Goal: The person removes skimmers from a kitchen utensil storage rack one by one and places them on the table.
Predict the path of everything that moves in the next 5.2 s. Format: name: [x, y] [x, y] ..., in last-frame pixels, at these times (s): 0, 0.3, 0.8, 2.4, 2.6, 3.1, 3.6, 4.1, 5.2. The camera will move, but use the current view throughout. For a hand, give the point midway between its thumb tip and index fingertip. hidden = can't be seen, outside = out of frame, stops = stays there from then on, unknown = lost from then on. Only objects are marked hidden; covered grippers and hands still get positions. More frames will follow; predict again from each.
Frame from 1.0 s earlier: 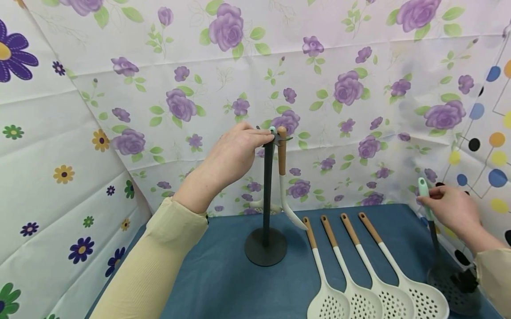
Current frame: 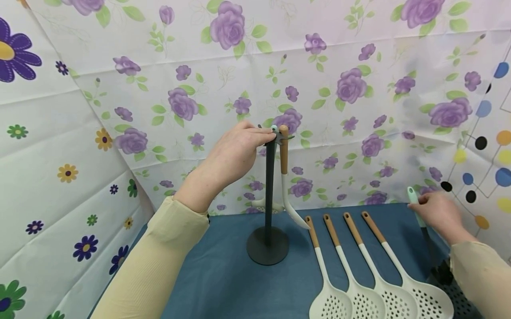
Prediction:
black skimmer with mint handle: [431, 251] [424, 249] [416, 246] [393, 240] [393, 241] [402, 256] stops
left hand: [262, 140] [263, 140] [263, 140] [263, 140] [263, 140] [263, 141] [263, 142] [263, 139] [238, 234]
right hand: [407, 208] [401, 211] [396, 210] [387, 223] [386, 224] [368, 205] [347, 179] [321, 155] [256, 144]

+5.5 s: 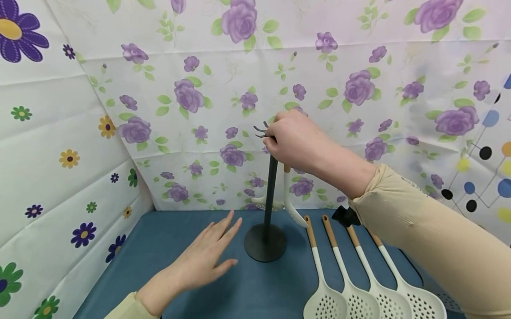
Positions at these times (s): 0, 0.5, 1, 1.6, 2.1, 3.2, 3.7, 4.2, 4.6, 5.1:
cream skimmer with mint handle: [269, 175] [269, 175] [269, 175] [269, 175] [269, 175] [269, 175] [270, 191] stops
right hand: [268, 146] [272, 141] [276, 139] [286, 136] [273, 130] [274, 140] stops

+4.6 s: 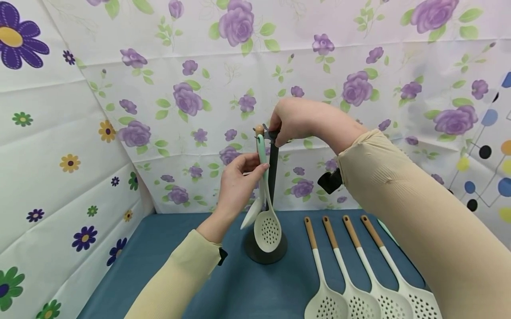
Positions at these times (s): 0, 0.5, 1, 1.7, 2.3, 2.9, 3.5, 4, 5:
cream skimmer with mint handle: [267, 192] [267, 194] [266, 196] [260, 198] [242, 205] [227, 217] [218, 241] [219, 253] [224, 261]
left hand: [263, 161] [262, 159] [261, 158] [254, 160] [237, 166] [224, 177] [220, 194] [225, 211] [231, 227]

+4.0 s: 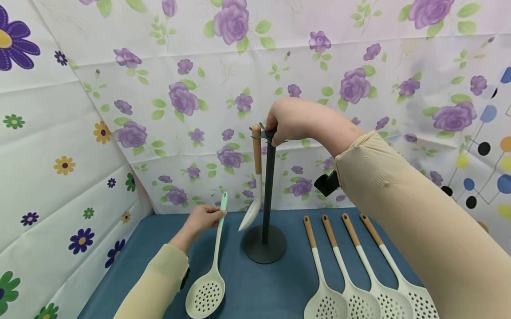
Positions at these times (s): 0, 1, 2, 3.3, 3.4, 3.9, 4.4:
cream skimmer with mint handle: [216, 254] [222, 262] [222, 266] stops
left hand: [223, 211] [230, 228] [229, 232] [227, 234] [225, 231] [215, 197] [232, 173]

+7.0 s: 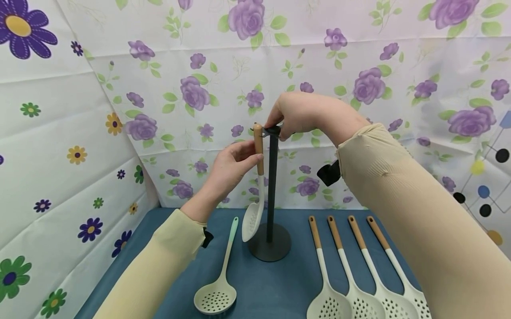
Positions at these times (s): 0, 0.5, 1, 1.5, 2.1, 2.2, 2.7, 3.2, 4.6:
white skimmer with wooden handle: [261, 184] [261, 184] [261, 184] [262, 185] [262, 184] [262, 184] [261, 183] [257, 182] [232, 187]
left hand: [258, 148] [259, 149] [259, 149] [260, 148] [259, 146] [259, 146] [257, 146] [252, 145] [225, 150]

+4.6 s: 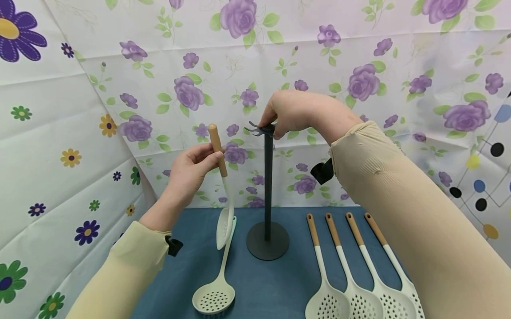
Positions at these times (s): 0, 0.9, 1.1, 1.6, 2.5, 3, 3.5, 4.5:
white skimmer with wooden handle: [227, 187] [204, 193] [197, 196] [184, 199] [173, 209] [172, 219] [175, 230] [180, 245]
left hand: [220, 149] [194, 154] [186, 157] [173, 161] [164, 167] [167, 173] [177, 182] [188, 199]

